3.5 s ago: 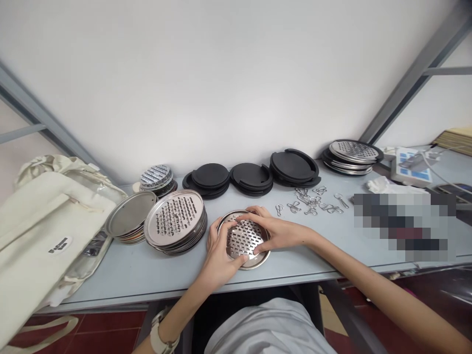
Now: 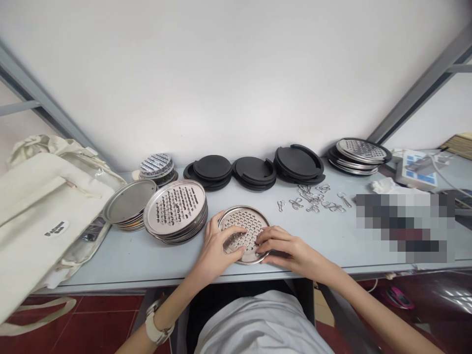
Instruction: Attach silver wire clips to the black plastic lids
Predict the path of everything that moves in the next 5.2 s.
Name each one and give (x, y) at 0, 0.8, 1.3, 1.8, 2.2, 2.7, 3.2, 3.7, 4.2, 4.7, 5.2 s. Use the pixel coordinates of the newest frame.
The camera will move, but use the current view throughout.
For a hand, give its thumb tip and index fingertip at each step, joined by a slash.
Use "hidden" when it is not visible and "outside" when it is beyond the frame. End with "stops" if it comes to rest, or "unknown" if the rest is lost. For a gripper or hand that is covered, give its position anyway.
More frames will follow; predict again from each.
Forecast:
small spiked metal disc: (243, 234) (243, 233) (244, 230) (241, 228) (241, 228) (242, 230) (244, 231) (244, 221) stops
round silver metal tray: (243, 234) (244, 233) (244, 231) (243, 231) (244, 231) (244, 232) (245, 233) (245, 224) stops
perforated silver metal cover: (175, 206) (175, 206) (175, 206) (175, 206) (175, 206) (175, 206) (175, 206) (175, 206) (174, 205) (171, 203) (266, 248)
left hand: (240, 248)/(246, 233) (241, 249)/(233, 218) (229, 236)/(228, 216) (225, 235)/(230, 219) (226, 235)/(231, 220) (226, 234)/(232, 223) (225, 234)/(231, 224) (227, 238)/(234, 226) (184, 233)/(184, 229) (165, 225)/(170, 220) unknown
right hand: (265, 262)/(258, 256) (266, 261)/(261, 256) (267, 257)/(259, 253) (246, 254)/(240, 247) (244, 248)/(238, 252) (250, 257)/(241, 261) (248, 267)/(240, 263) (252, 255)/(241, 252) (276, 244)/(264, 232) (283, 241)/(270, 234) (288, 240)/(292, 211)

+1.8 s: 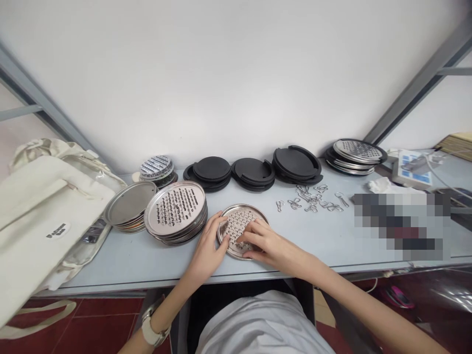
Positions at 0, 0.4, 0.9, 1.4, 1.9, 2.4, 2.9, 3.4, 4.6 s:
perforated silver metal cover: (176, 207) (176, 207) (176, 207) (176, 207) (176, 207) (174, 206) (171, 204) (264, 247) (243, 221)
left hand: (225, 235)/(230, 219) (225, 235)/(230, 220) (226, 234)/(232, 224) (225, 234)/(231, 224) (227, 238)/(233, 226) (184, 233)/(185, 229) (165, 225)/(170, 220) unknown
right hand: (245, 253)/(239, 247) (243, 248)/(238, 252) (250, 257)/(241, 260) (247, 267)/(240, 262) (251, 254)/(241, 252) (275, 243)/(263, 232) (281, 240)/(269, 233) (287, 239)/(290, 211) (260, 209)/(255, 203)

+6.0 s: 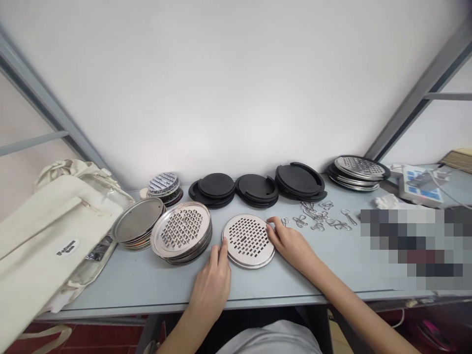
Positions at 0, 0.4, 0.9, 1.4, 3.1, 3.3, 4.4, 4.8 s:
round silver metal tray: (249, 245) (247, 248) (262, 240) (319, 215) (283, 252) (266, 255) (255, 258) (256, 259)
perforated silver metal cover: (249, 239) (247, 242) (262, 233) (320, 209) (283, 248) (266, 250) (253, 254) (254, 255)
black plastic lid: (257, 187) (257, 187) (257, 187) (257, 187) (251, 259) (251, 259) (250, 262) (252, 263)
left hand: (222, 262)/(227, 241) (223, 263)/(225, 238) (226, 262)/(228, 239) (262, 229)/(267, 223) (222, 262)/(237, 240) unknown
right hand: (268, 227)/(267, 226) (266, 228)/(275, 238) (280, 216)/(282, 212) (345, 213)/(342, 209) (304, 229)/(301, 229) (285, 235)/(287, 241) (278, 246)/(278, 252) (278, 247)/(274, 249)

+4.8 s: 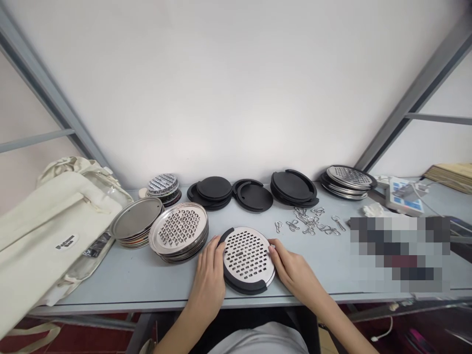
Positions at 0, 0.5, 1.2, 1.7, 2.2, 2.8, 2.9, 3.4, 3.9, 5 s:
black plastic lid: (245, 264) (245, 264) (254, 267) (243, 251) (243, 250) (248, 250) stops
silver wire clip: hidden hidden hidden hidden (332, 231) (332, 231) (330, 229) (333, 231) (333, 229) (272, 232)
left hand: (214, 266)/(227, 244) (212, 273)/(228, 245) (232, 277)/(235, 257) (224, 258)/(215, 236) (224, 254)/(219, 235) (225, 257)/(229, 246) (225, 259)/(229, 246) (225, 262)/(231, 246) (226, 263)/(231, 246) (251, 256)/(257, 243)
right hand: (271, 248)/(266, 251) (262, 292)/(264, 243) (282, 262)/(274, 249) (280, 246)/(271, 245) (277, 247)/(272, 239) (334, 230)/(332, 225) (330, 229)/(331, 226) (333, 230)/(335, 227) (333, 229)/(331, 227) (275, 227)/(274, 235)

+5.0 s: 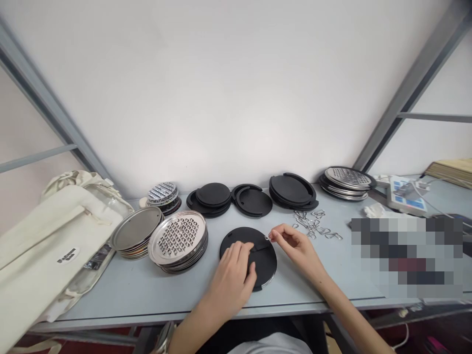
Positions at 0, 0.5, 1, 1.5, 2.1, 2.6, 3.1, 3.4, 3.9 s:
black plastic lid: (248, 258) (244, 262) (238, 267) stops
silver wire clip: (268, 238) (271, 239) (266, 243) (264, 249) (258, 250) (260, 246) (259, 248) stops
left hand: (250, 264)/(257, 250) (259, 250)/(258, 250) (253, 257)/(256, 249) (255, 256)/(265, 251) (252, 251)/(256, 254) (256, 254)/(257, 252) stops
right hand: (274, 233)/(273, 241) (276, 240)/(275, 239) (273, 245)/(263, 242) (265, 256)/(262, 249) (264, 253)/(264, 257) (269, 249)/(266, 252) (269, 255)/(267, 257) (269, 254)/(268, 259) (269, 254)/(265, 256)

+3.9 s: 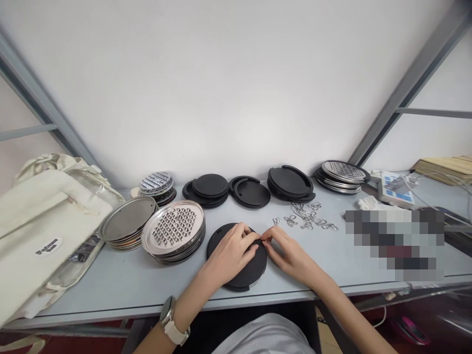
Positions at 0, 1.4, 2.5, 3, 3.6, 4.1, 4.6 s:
right hand: (268, 243)/(264, 245) (269, 246)/(259, 237) stops

